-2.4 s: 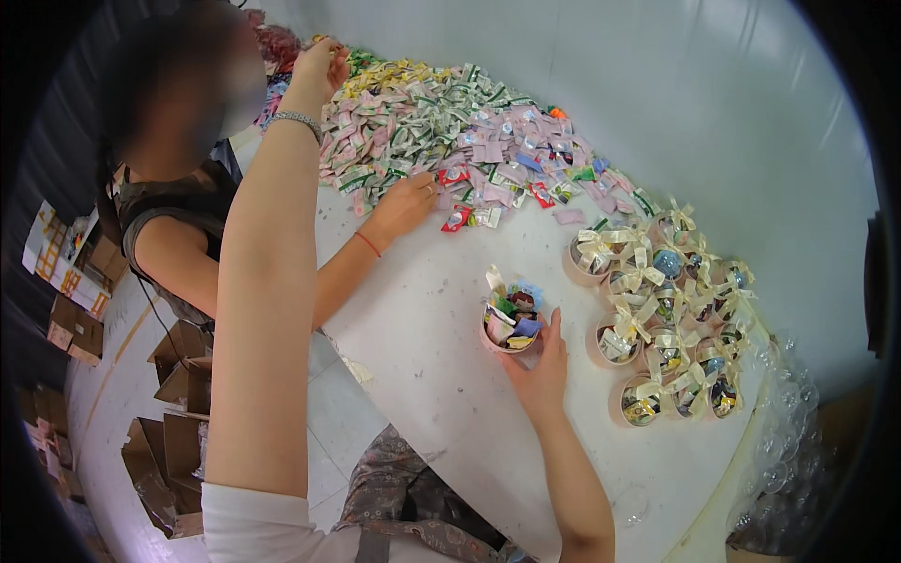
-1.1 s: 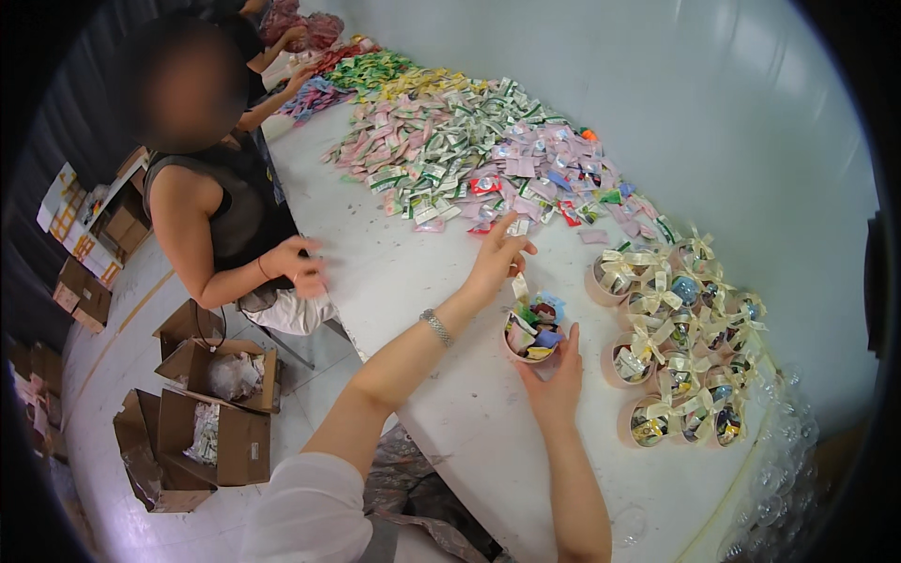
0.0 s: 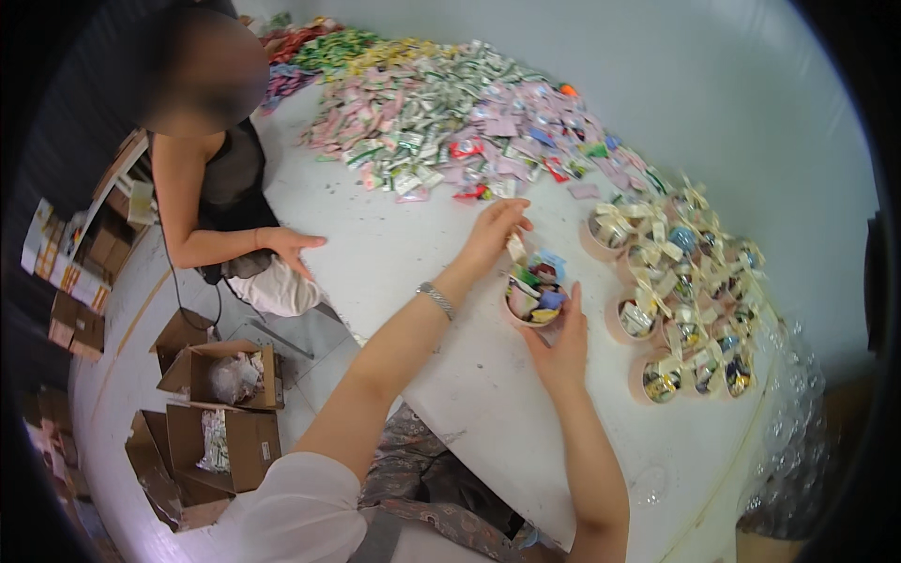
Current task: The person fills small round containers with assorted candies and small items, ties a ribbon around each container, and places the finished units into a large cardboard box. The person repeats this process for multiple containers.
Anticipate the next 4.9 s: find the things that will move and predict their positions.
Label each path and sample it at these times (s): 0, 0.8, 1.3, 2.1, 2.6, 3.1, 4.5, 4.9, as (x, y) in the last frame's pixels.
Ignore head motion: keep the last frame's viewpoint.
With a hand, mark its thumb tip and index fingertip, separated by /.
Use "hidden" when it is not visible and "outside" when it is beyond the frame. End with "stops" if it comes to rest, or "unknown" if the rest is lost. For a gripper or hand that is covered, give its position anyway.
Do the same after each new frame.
pink round candy container: (535, 297) (573, 344) (574, 339) (574, 339) (572, 345) (566, 343) (578, 436) (576, 434)
red candy packet: hidden hidden hidden (534, 445) (600, 316) (562, 332) (565, 442) (557, 443)
clear plastic dome lid: (648, 487) (648, 487) (648, 487) (648, 487) hidden hidden (578, 432) (577, 432)
left hand: (518, 207)/(527, 204) (406, 175)/(386, 165) (333, 207)/(353, 215) (562, 441)/(604, 395) (559, 370)/(575, 339) (548, 358)/(550, 341) (547, 445)/(584, 406) (532, 432)/(547, 416)
right hand: (522, 332)/(578, 287) (557, 384)/(621, 331) (563, 406)/(623, 353) (551, 449)/(543, 411) (612, 320)/(617, 316) (567, 341)/(565, 336) (556, 465)/(598, 423) (551, 462)/(585, 416)

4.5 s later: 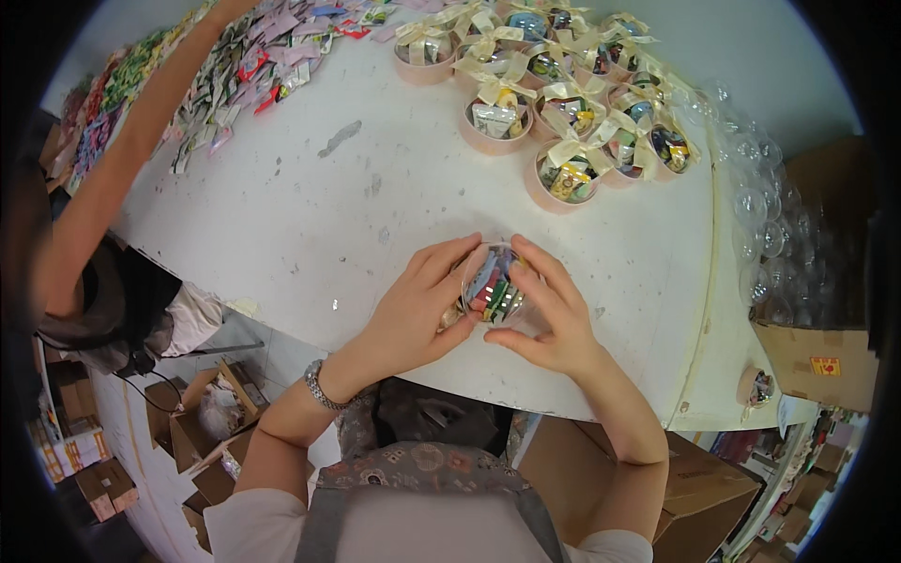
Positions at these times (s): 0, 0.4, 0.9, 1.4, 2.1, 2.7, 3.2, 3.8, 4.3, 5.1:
pink round candy container: (491, 286) (491, 284) (489, 284) (488, 280) (496, 281) (496, 284) (483, 278) (472, 282) (471, 284) (471, 290)
clear plastic dome lid: (491, 281) (491, 282) (488, 281) (491, 279) (497, 279) (495, 281) (482, 277) (471, 282) (470, 283) (481, 293)
left hand: (467, 312)/(480, 247) (443, 305)/(448, 279) (446, 292)/(437, 287) (441, 296)/(437, 295) (457, 299)/(448, 293) (437, 272)/(463, 286) (475, 277)/(478, 236) (466, 290)/(464, 249) (460, 313)/(450, 243) (464, 330)/(465, 242)
right hand: (488, 331)/(505, 260) (481, 329)/(484, 258) (476, 327)/(485, 259) (474, 321)/(487, 255) (478, 317)/(492, 255) (478, 318)/(492, 258) (470, 328)/(484, 246) (472, 329)/(485, 241) (474, 330)/(487, 247) (474, 325)/(470, 262)

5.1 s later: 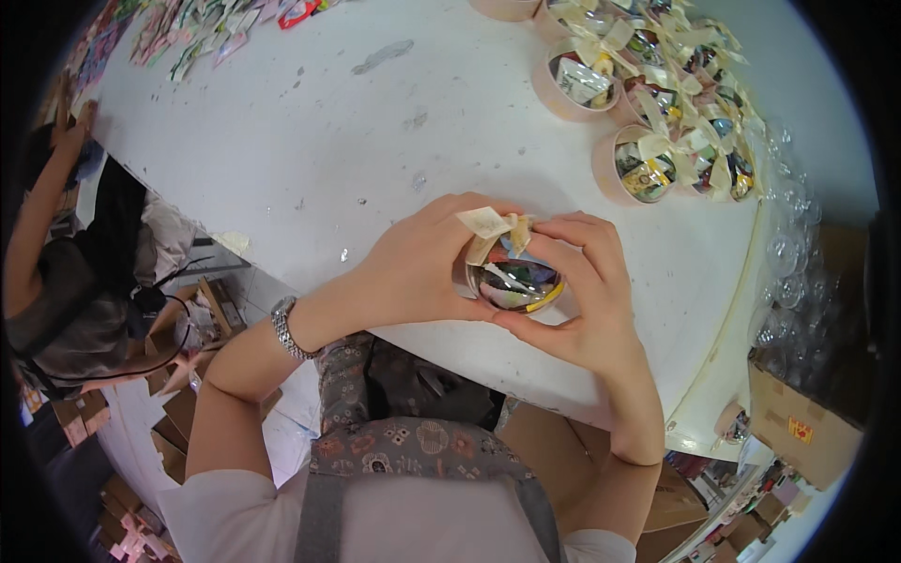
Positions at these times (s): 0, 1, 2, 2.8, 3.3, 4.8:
pink round candy container: (515, 272) (518, 268) (512, 269) (514, 261) (510, 261) (497, 266)
clear plastic dome lid: (517, 272) (517, 268) (506, 266) (507, 259) (504, 259) (492, 263)
left hand: (490, 310)/(516, 212) (482, 306)/(508, 214) (501, 308)/(511, 177) (474, 313)/(496, 222) (480, 317)/(475, 206) (488, 320)/(511, 210)
right hand: (506, 309)/(525, 243) (510, 318)/(529, 245) (517, 307)/(533, 217) (520, 304)/(538, 241) (518, 299)/(545, 243) (495, 305)/(529, 257)

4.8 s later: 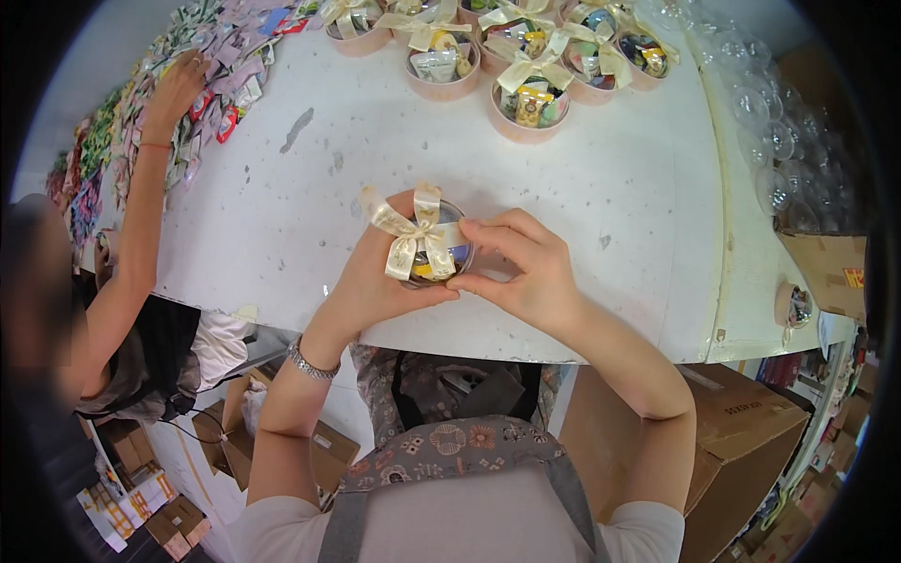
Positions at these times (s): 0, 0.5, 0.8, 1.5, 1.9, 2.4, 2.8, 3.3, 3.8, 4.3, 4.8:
pink round candy container: (432, 246) (433, 243) (438, 234) (541, 273) (645, 364) (642, 468) (635, 444) stops
clear plastic dome lid: (432, 246) (433, 244) (438, 235) (557, 285) (684, 390) (647, 470) (645, 452) hidden hidden hidden hidden
pink candy container with bow: (529, 106) (529, 106) (529, 106) (512, 74) (584, 176) (665, 490) (633, 457) hidden hidden hidden hidden
pink candy container with bow: (442, 66) (442, 66) (442, 66) (442, 66) (442, 66) (442, 66) (442, 66) (442, 66) (442, 66) (480, 84) (552, 126)
pink candy container with bow: (515, 45) (515, 45) (515, 45) hidden hidden hidden hidden hidden hidden (578, 49) (649, 80)
left hand: (456, 297)/(435, 197) (442, 282)/(410, 182) (444, 278)/(429, 200) (488, 93)/(511, 31) (542, 206)/(581, 125) (649, 493)/(671, 487) (616, 459)/(637, 464) (632, 456)/(646, 455) (532, 93)/(523, 9) (460, 125)/(444, 56) (572, 162)/(580, 87)
right hand: (460, 282)/(463, 228) (461, 289)/(486, 189) (448, 281)/(460, 202) (493, 301)/(577, 252) (629, 436)/(661, 341) (640, 465)/(646, 477) (636, 464)/(621, 457) (601, 445)/(590, 456) (782, 390)/(797, 370) (525, 125)/(532, 62) (611, 186)/(641, 115)

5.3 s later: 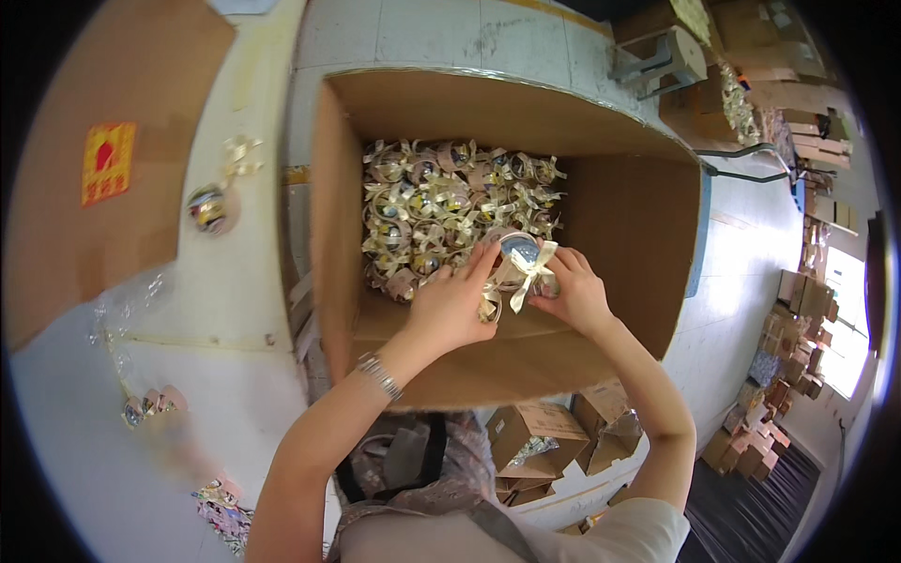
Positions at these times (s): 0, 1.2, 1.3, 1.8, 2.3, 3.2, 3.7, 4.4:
pink candy container with bow: (481, 301) (488, 275) (487, 273) hidden hidden hidden hidden hidden
pink candy container with bow: (522, 263) (518, 248) (517, 246) (487, 244) (495, 234) hidden hidden hidden
pink candy container with bow: hidden hidden hidden hidden hidden (175, 399) (245, 471) (547, 256)
pink candy container with bow: hidden hidden hidden hidden hidden (243, 478) (238, 484) (516, 244)
pink candy container with bow: (192, 506) (192, 506) (192, 506) (192, 506) (192, 506) (192, 506) (211, 484) (558, 204)
left hand: (483, 328)/(488, 249) (494, 302)/(488, 270) (494, 305)/(488, 270) (439, 265)/(444, 257) (349, 329)/(358, 295) (250, 471)/(236, 493) (255, 492)/(231, 470) (505, 264)/(520, 190)
right hand: (537, 303)/(538, 253) (507, 250)/(528, 237) (507, 246)/(529, 235) (485, 259)/(502, 233) (485, 251)/(503, 227) (196, 398)/(159, 384) (256, 474)/(244, 473) (549, 282)/(536, 226)

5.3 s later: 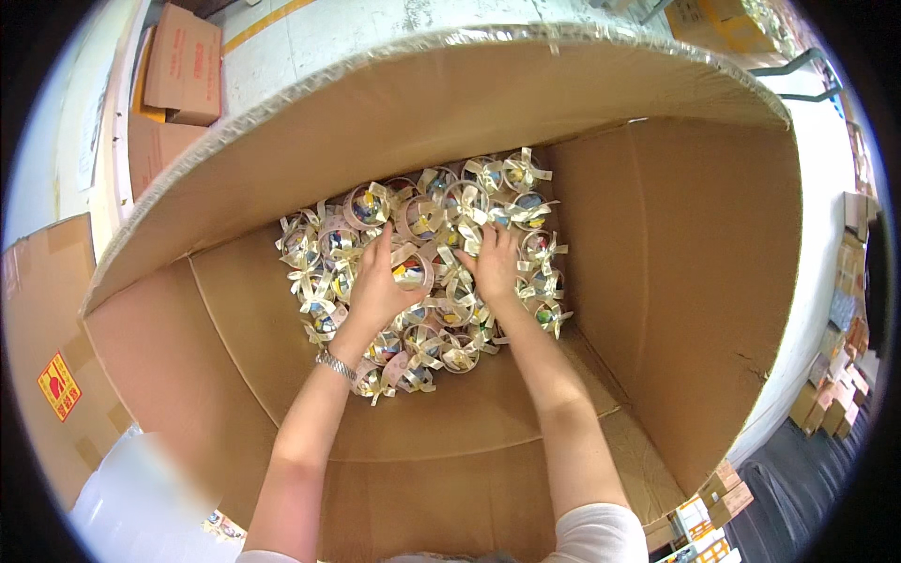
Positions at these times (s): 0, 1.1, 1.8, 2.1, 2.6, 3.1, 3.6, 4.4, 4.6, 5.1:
pink candy container with bow: (410, 272) (491, 294) hidden hidden hidden hidden hidden hidden hidden hidden
pink candy container with bow: (212, 512) (212, 512) (212, 512) (212, 512) (244, 535) outside (498, 300) (519, 232) stops
pink candy container with bow: (252, 542) (252, 542) (252, 542) (252, 536) (263, 533) outside (493, 253) (447, 231) (495, 288) (525, 280)
pink candy container with bow: (236, 526) (236, 526) (236, 526) (236, 526) (238, 516) (226, 547) (506, 215) (515, 184) stops
left hand: (426, 291)/(394, 218) (478, 298)/(486, 273) (205, 517)/(186, 509) (255, 534)/(247, 541) (269, 542)/(256, 525) outside/(231, 555) (484, 289)/(493, 230) (468, 257)/(426, 213) (504, 315)/(489, 257) (530, 278)/(528, 257)
right hand: (459, 255)/(486, 225) (517, 329)/(521, 308) (269, 453)/(256, 434) (225, 507)/(204, 500) (257, 531)/(245, 527) outside (487, 330)/(489, 250) (507, 255)/(535, 215) (526, 259)/(557, 222) (554, 280)/(557, 264)

